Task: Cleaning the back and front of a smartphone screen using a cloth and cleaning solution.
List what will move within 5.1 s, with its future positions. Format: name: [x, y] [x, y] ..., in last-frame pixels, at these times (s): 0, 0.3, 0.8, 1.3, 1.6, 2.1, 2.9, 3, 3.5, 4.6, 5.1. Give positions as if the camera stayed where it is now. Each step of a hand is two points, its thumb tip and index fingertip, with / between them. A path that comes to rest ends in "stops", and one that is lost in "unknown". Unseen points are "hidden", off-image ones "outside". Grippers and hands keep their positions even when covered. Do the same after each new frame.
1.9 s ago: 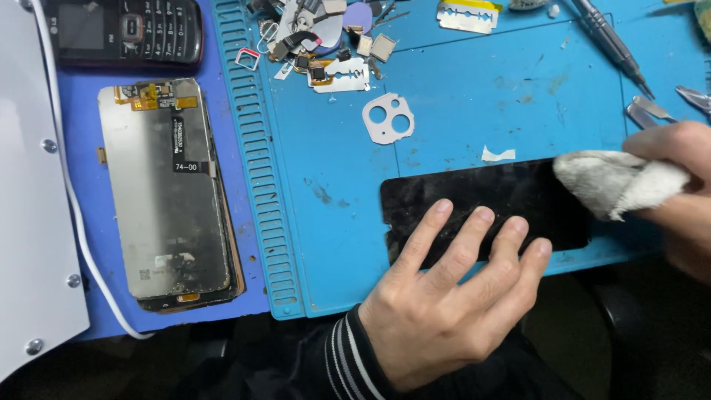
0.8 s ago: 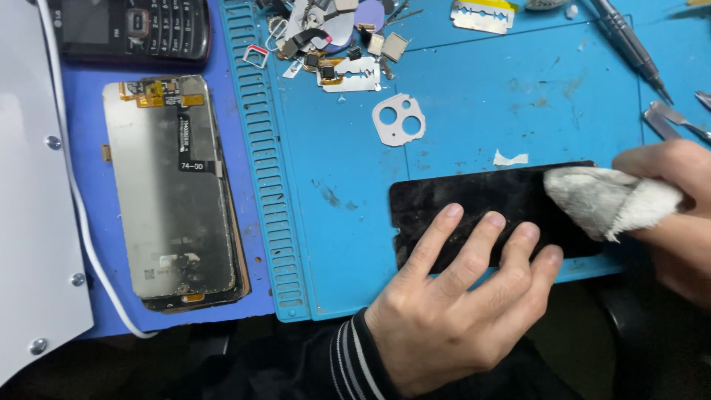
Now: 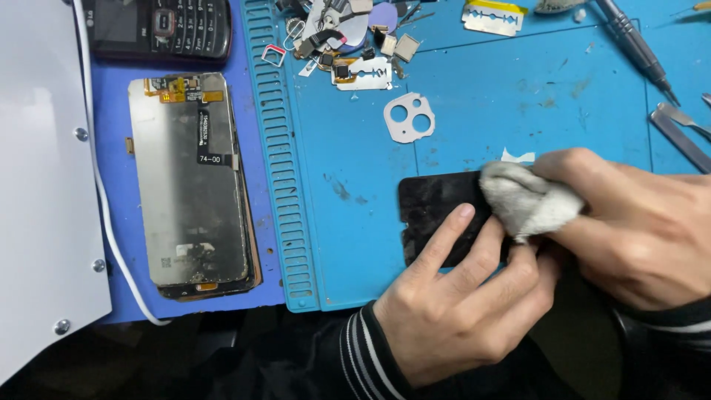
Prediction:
white cleaning cloth: [529, 201] [519, 201] [508, 196] [540, 191] [528, 190] [568, 185] [541, 182] [569, 185] [477, 186] hidden [648, 196]
left hand: [530, 273]/[545, 248] [531, 276]/[543, 255] [528, 277]/[536, 256] [530, 271]/[543, 249] [528, 270]/[536, 257] [528, 267]/[546, 236] [531, 268]/[544, 245] [532, 269]/[547, 241] [525, 287]/[535, 269] [532, 280]/[557, 242] [539, 306]/[510, 238]
right hand: [571, 225]/[527, 196] [563, 226]/[515, 196] [552, 228]/[512, 194] [562, 233]/[523, 196] [571, 235]/[520, 191] [574, 212]/[555, 189] [588, 209]/[541, 186] [580, 212]/[563, 186] [513, 204]/[468, 181] unknown

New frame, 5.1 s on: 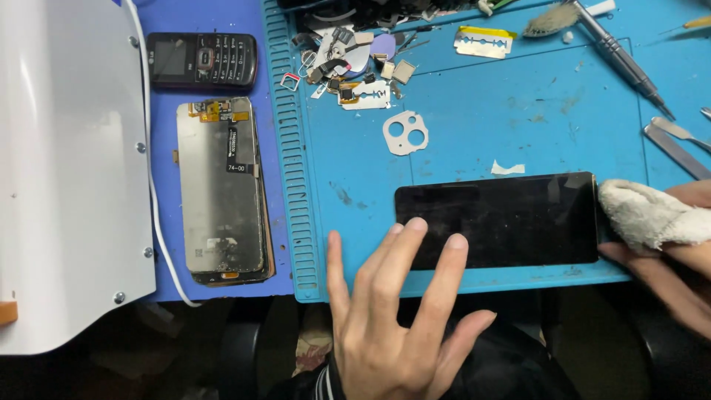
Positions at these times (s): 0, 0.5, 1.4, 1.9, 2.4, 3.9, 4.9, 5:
white cleaning cloth: [649, 213] [660, 207] [509, 200] [487, 213] [468, 212] [478, 178] [481, 216] [466, 177]
black smartphone screen with notch: [497, 222] [525, 205] [517, 211] [512, 212] [513, 209] [509, 214] [515, 217] [510, 212]
left hand: [493, 309]/[464, 247] [486, 291]/[490, 254] [486, 265]/[492, 246] [482, 267]/[487, 247] [481, 267]/[484, 253] [479, 268]/[486, 247] [479, 267]/[482, 258] [477, 268]/[483, 250]
right hand: [623, 267]/[616, 220] [652, 241]/[649, 209] [550, 230]/[477, 196] [534, 227]/[466, 198] [499, 221]/[459, 194] [528, 200]/[477, 186] [520, 227]/[475, 202] [510, 203]/[474, 187]

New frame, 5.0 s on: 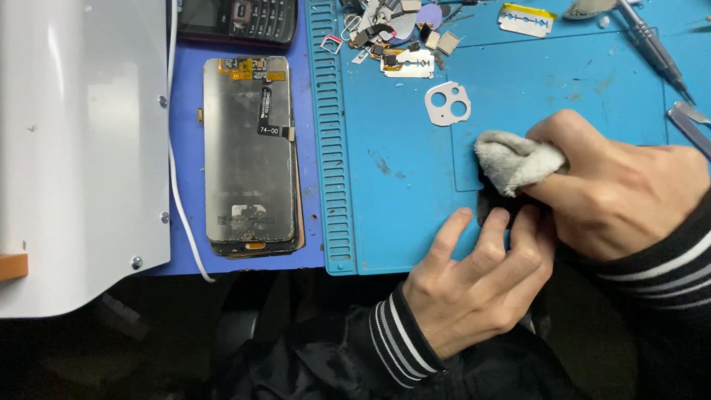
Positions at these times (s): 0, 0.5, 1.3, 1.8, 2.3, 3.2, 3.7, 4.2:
white cleaning cloth: [515, 161] [551, 167] [540, 215] [550, 204] [515, 177] [523, 169] [531, 158] [619, 160]
black smartphone screen with notch: [578, 188] [578, 193] [578, 184] [575, 189] [577, 190] [588, 168] [591, 167] [602, 173]
left hand: [535, 244]/[543, 225] [533, 251]/[550, 221] [512, 265]/[529, 243] [495, 261]/[494, 210] [481, 238]/[492, 214] [478, 221]/[491, 182] [482, 217]/[495, 191] [480, 218]/[499, 185]
right hand: [559, 188]/[523, 171] [581, 191]/[545, 183] [590, 239]/[528, 209] [593, 218]/[541, 194] [567, 194]/[517, 160] [577, 173]/[521, 152] [580, 181]/[530, 160] [607, 198]/[589, 175]

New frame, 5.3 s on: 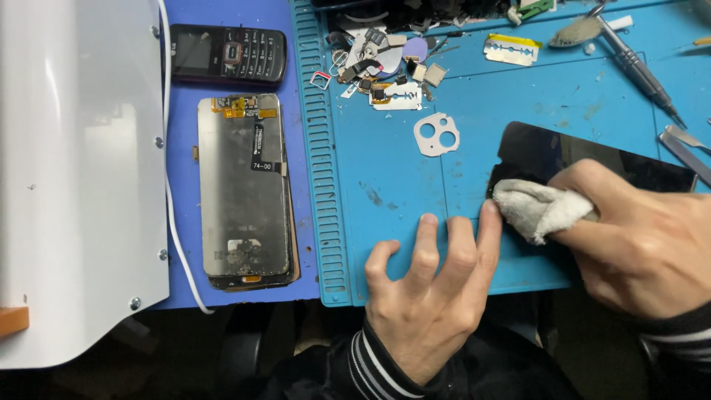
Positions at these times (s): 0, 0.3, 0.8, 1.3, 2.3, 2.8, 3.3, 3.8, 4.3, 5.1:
white cleaning cloth: [540, 209] [539, 197] [531, 192] [527, 205] [535, 206] [542, 206] [546, 204] [524, 185] [522, 194] [519, 198]
black smartphone screen with notch: [591, 187] [594, 184] [593, 185] [593, 187] [593, 183] [590, 188] [624, 192] [609, 186] [611, 193] [608, 193]
left hand: [466, 238]/[488, 205] [470, 236]/[488, 206] [471, 234]/[488, 203] [470, 237]/[485, 204] [475, 235]/[486, 207] [473, 237]/[487, 204] [486, 240]/[508, 206] [480, 231]/[505, 210] [481, 239]/[503, 217] [485, 244]/[509, 221]
right hand: [584, 230]/[521, 193] [580, 220]/[535, 207] [569, 214]/[522, 190] [553, 221]/[523, 194] [556, 221]/[524, 199] [550, 232]/[539, 222] [563, 229]/[535, 196] [550, 221]/[523, 192] [548, 227]/[515, 189] [550, 232]/[528, 213]

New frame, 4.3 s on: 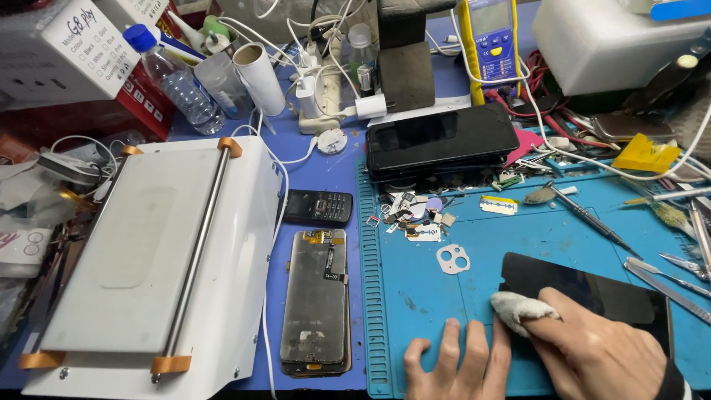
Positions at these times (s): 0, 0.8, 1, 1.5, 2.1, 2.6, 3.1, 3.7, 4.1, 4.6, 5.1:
white cleaning cloth: [521, 311] [521, 316] [525, 320] [597, 340] [534, 337] [582, 330] [524, 318] [572, 318] [535, 323] [527, 323] [538, 324]
black smartphone screen with notch: [584, 310] [584, 311] [587, 310] [569, 302] [571, 306] [579, 309] [569, 307] [571, 308] [563, 309] [581, 311] [588, 309]
left hand: [490, 341]/[501, 321] [490, 341]/[502, 321] [490, 342]/[501, 325] [471, 342]/[483, 310] [484, 344]/[484, 329] [485, 339]/[485, 347] [485, 340]/[483, 343] [487, 338]/[484, 347] [489, 344]/[483, 353] [488, 327]/[487, 340] [488, 330]/[491, 339]
right hand: [548, 339]/[514, 307] [552, 344]/[531, 328] [561, 358]/[533, 336] [596, 382]/[586, 360] [580, 360]/[536, 333] [605, 361]/[573, 339] [578, 357]/[519, 312] [563, 348]/[550, 325] [550, 331]/[517, 317] [552, 358]/[528, 334] [554, 350]/[534, 324]

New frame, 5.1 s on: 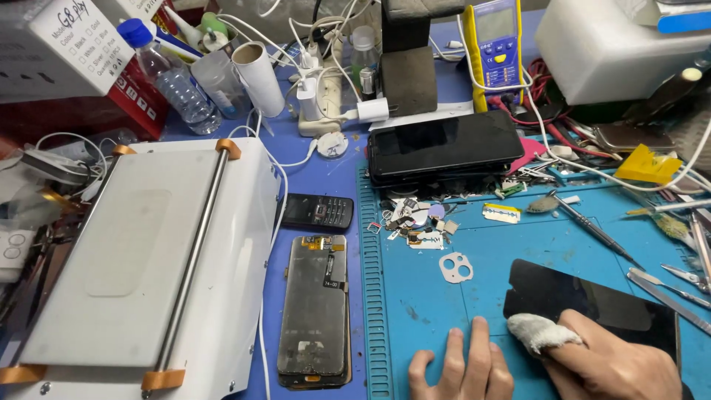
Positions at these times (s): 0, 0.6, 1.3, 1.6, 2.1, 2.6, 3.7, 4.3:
white cleaning cloth: [541, 333] [549, 319] [582, 324] [560, 332] [546, 327] [544, 321] [555, 322] [541, 313]
black smartphone screen with notch: [592, 319] [593, 318] [575, 313] [578, 315] [573, 310] [572, 309] [576, 310] [564, 306]
left hand: [491, 338]/[495, 347] [494, 349]/[495, 355] [490, 358]/[491, 349] [490, 354]/[489, 355] stops
right hand: [557, 360]/[537, 333] [566, 349]/[550, 326] [578, 350]/[555, 316] [573, 353]/[557, 335] [559, 343]/[526, 322] [546, 337]/[527, 321] [554, 340]/[537, 324] [541, 334]/[521, 312]

